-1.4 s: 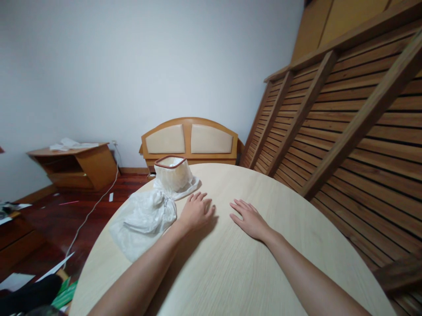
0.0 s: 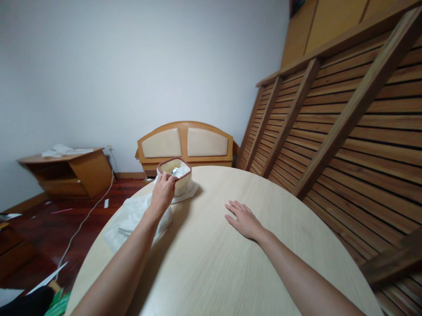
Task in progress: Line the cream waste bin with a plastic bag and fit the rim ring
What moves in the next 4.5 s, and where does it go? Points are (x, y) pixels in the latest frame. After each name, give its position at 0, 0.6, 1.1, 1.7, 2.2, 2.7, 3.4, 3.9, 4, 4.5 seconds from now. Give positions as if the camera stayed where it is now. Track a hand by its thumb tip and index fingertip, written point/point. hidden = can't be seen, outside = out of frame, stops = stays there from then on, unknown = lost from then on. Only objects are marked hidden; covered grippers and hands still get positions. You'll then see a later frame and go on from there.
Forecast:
cream waste bin: (178, 178) (199, 185) (211, 201) (218, 214) (217, 215) stops
brown rim ring: (174, 169) (196, 173) (206, 180) (215, 189) (215, 190) stops
white plastic bag: (181, 183) (201, 190) (213, 208) (218, 221) (217, 223) stops
left hand: (173, 183)/(178, 179) (196, 186)/(199, 184) (213, 193)/(215, 191) (222, 203)/(229, 202) (223, 204)/(229, 203) (223, 205)/(230, 203) (225, 204)/(231, 204) (227, 203)/(230, 200) (224, 201)/(223, 189) (213, 209)/(206, 177)

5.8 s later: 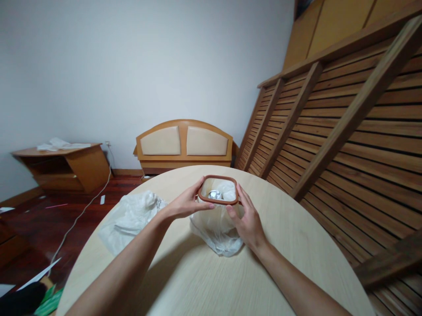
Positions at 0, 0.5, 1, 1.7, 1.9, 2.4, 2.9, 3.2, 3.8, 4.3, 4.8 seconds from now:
cream waste bin: (218, 216) (218, 216) (218, 217) (219, 216) (218, 216) (219, 215) (221, 215) (220, 215) (221, 215) (220, 214) (217, 206)
brown rim ring: (218, 190) (217, 189) (218, 191) (221, 187) hidden (254, 176) (267, 195) stops
white plastic bag: (218, 223) (218, 223) (217, 224) (219, 223) (219, 223) (221, 221) (222, 221) (222, 221) (222, 221) (221, 220) (220, 210)
left hand: (215, 208)/(211, 176) (216, 208)/(213, 175) (218, 207)/(213, 171) (218, 206)/(211, 168) (216, 207)/(207, 168) (216, 210)/(216, 202) (217, 210)/(212, 206) (218, 210)/(212, 206) (218, 209)/(212, 206) (218, 207)/(212, 205) (215, 200)/(213, 191)
right hand: (226, 205)/(237, 183) (226, 205)/(237, 182) (228, 204)/(235, 182) (233, 204)/(232, 201) (235, 204)/(233, 201) (257, 190)/(257, 189) (265, 198)/(265, 200) (265, 202)/(266, 204) (259, 207)/(261, 202) (255, 200)/(256, 198) (221, 241)/(221, 239)

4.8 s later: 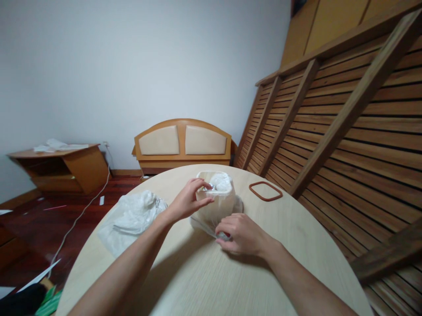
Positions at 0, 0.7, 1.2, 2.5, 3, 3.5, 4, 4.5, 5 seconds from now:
cream waste bin: (215, 204) (207, 213) stops
white plastic bag: (218, 208) (216, 202) (213, 200) (215, 196) (215, 205) stops
left hand: (213, 198)/(211, 190) (215, 216)/(216, 208) (194, 214)/(198, 215) (204, 195)/(207, 193) (203, 206)/(204, 207) (200, 192)/(198, 193) (194, 174)/(194, 169) (214, 194)/(215, 195) (224, 219)/(226, 220)
right hand: (220, 239)/(219, 237) (229, 216)/(229, 218) (230, 210)/(229, 211) (231, 201)/(227, 190) (233, 204)/(228, 203) (232, 204)/(226, 201) (232, 207)/(225, 200) (234, 205)/(227, 200) (235, 206)/(229, 205)

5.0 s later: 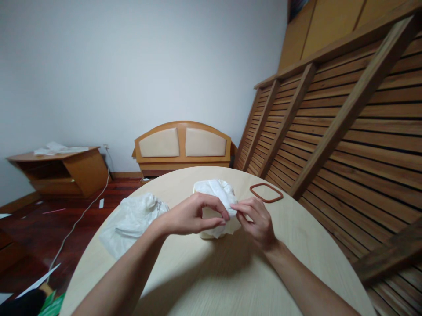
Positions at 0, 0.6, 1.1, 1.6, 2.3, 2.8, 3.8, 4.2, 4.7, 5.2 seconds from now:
white plastic bag: (218, 207) (216, 213) (218, 212) (221, 218) (223, 218) (219, 220) (218, 221) (221, 223) (217, 215) (214, 200)
left hand: (226, 221)/(229, 222) (222, 200)/(221, 197) (221, 207)/(223, 202) (228, 216)/(229, 219) (219, 202)/(222, 205) (216, 211)/(221, 201) (224, 217)/(225, 207) (221, 217)/(232, 197) (198, 177)/(194, 182) (191, 172)/(188, 171)
right hand: (237, 207)/(231, 207) (223, 232)/(216, 230) (217, 237)/(213, 232) (243, 198)/(241, 192) (248, 197)/(243, 194) (240, 215)/(233, 214) (225, 213)/(222, 209) (232, 215)/(228, 214) (233, 241)/(230, 220) (231, 222)/(221, 216)

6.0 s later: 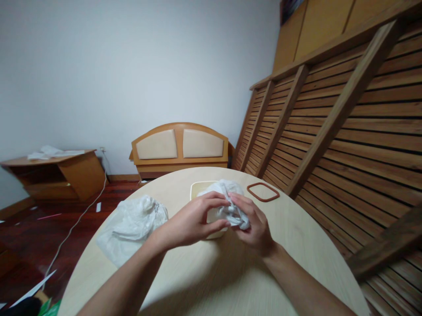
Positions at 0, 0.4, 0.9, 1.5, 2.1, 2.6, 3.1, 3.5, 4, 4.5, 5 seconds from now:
cream waste bin: (208, 209) (208, 209) (211, 212) (210, 208) (216, 204) (215, 203) (214, 200) (212, 199) (202, 194) (191, 185) (192, 190)
white plastic bag: (226, 204) (229, 202) (232, 198) (230, 196) (223, 204) (227, 206) (232, 208) (235, 201) (239, 193) (237, 197) (239, 216)
left hand: (233, 225)/(238, 210) (221, 214)/(224, 194) (210, 219)/(204, 180) (211, 214)/(203, 175) (212, 226)/(219, 183) (214, 226)/(219, 184) (210, 223)/(215, 182) (206, 221)/(213, 183) (200, 214)/(203, 173) (195, 201)/(187, 168) (196, 193)/(179, 169)
right hand: (230, 217)/(231, 198) (243, 203)/(240, 194) (248, 192)/(252, 185) (253, 192)/(245, 191) (228, 211)/(226, 188) (232, 202)/(225, 197) (238, 197)/(236, 195) (252, 190)/(251, 185) (268, 184)/(267, 181) (266, 185)/(265, 182) (250, 191)/(248, 188)

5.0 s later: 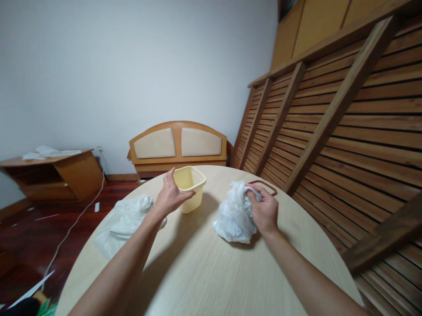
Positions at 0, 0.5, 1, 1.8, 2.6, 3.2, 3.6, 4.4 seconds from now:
white plastic bag: (236, 214) (232, 216) (221, 230) (219, 220) (214, 227) (218, 227) (219, 229) (222, 233)
left hand: (193, 192)/(176, 168) (194, 188)/(182, 171) (219, 248)/(200, 211) (200, 224)/(189, 204) (190, 214)/(182, 200) (198, 243)/(203, 208) (201, 234)/(204, 210) (207, 247)/(205, 230)
right hand: (247, 188)/(245, 186) (238, 193)/(234, 191) (222, 207)/(221, 215) (238, 205)/(235, 204) (217, 234)/(213, 229) (232, 231)/(213, 219) (228, 243)/(214, 213) (233, 244)/(218, 217)

